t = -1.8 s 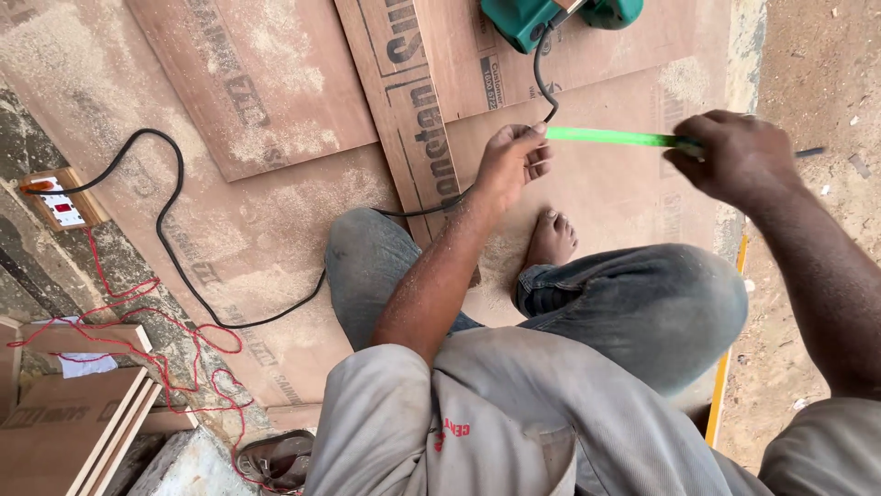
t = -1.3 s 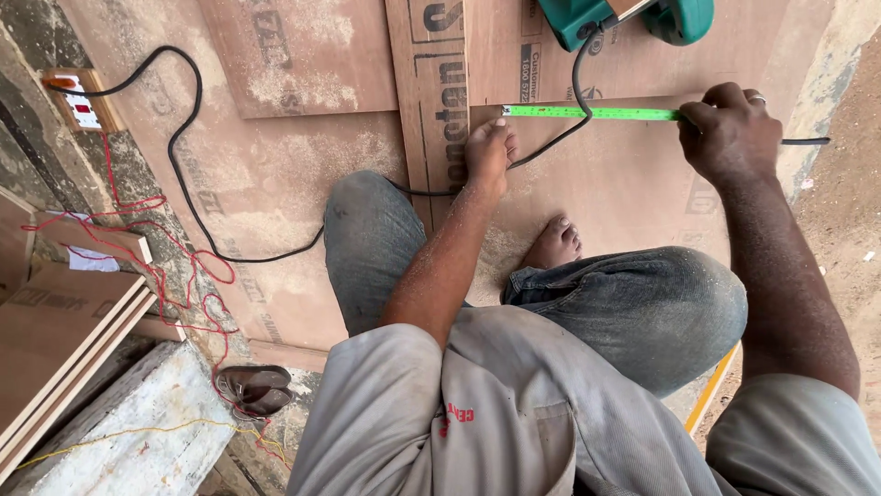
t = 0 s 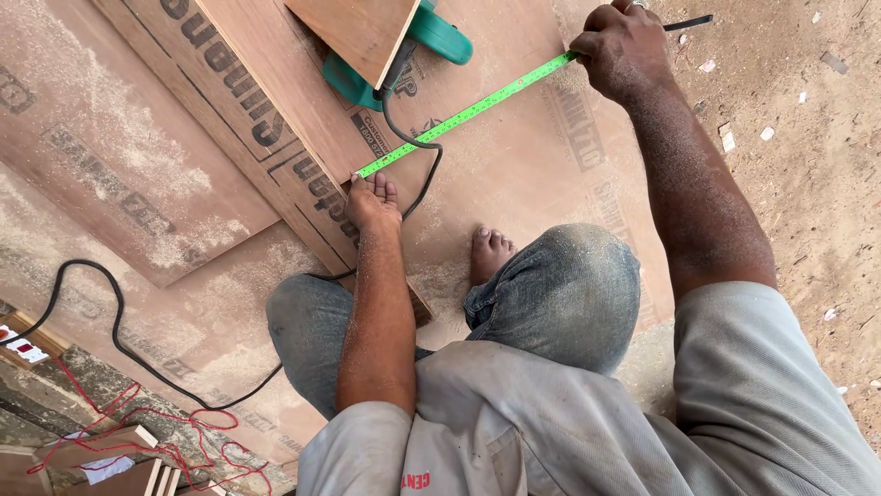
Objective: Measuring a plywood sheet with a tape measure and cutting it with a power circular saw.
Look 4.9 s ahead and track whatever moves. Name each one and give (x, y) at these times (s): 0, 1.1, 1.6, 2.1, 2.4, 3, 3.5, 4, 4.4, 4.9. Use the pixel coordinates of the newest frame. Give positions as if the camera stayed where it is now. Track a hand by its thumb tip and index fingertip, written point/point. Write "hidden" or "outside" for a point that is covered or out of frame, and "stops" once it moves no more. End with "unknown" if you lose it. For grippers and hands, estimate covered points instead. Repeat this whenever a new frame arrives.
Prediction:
blue and white tape measure with green blade: (589, 50) hidden (373, 359) outside hidden outside outside outside outside outside
left hand: (352, 177)/(367, 172) (312, 369)/(293, 362) (277, 363)/(251, 360) outside unknown

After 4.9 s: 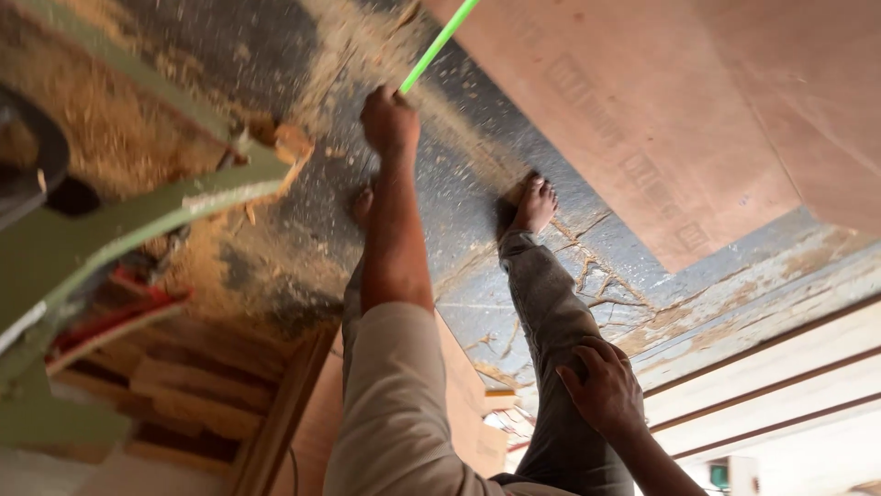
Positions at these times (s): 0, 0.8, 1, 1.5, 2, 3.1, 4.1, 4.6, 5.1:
blue and white tape measure with green blade: (395, 101) (392, 93) (415, 97) (424, 388) outside outside outside (674, 450) (674, 450)
left hand: (396, 94)/(392, 95) (401, 84)/(393, 87) (417, 89)/(413, 91) (445, 333)/(431, 337) outside outside outside (665, 435)/(685, 429) (672, 440)/(701, 427)
right hand: (559, 372)/(577, 351) (565, 370)/(583, 349) (563, 369)/(579, 347) (531, 464)/(552, 430) outside outside outside (695, 474)/(692, 473) (722, 480)/(715, 467)

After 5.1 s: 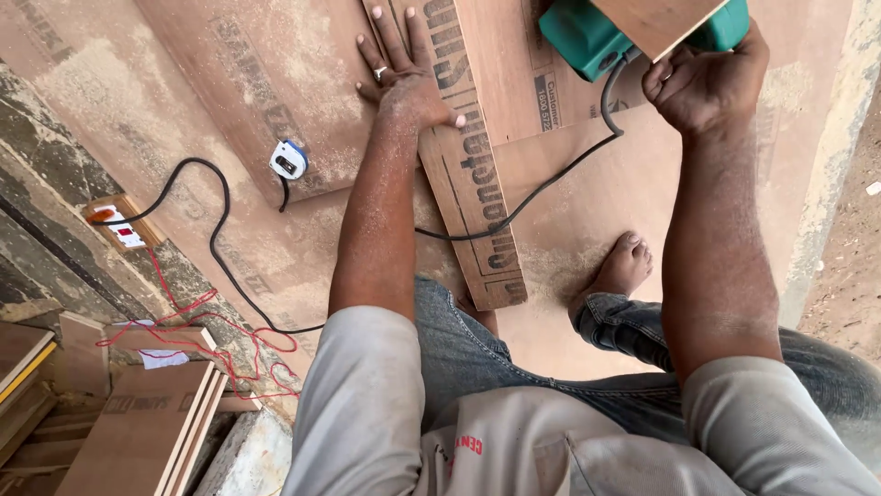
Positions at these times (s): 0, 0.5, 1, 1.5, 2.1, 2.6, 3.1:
green circular saw with plywood base: (636, 28) outside (720, 166) (576, 175) (571, 171) (556, 136) (536, 58)
left hand: (461, 118)/(404, 9) (465, 116)/outside (472, 103)/outside (469, 109)/(424, 18) (471, 110)/(420, 14) (470, 113)/outside (472, 112)/(417, 5)
right hand: (744, 4)/(678, 8) (802, 11)/outside (707, 187)/(740, 169) (574, 216)/(600, 190) (570, 211)/(588, 196) (567, 170)/(581, 163) (560, 101)/(578, 84)

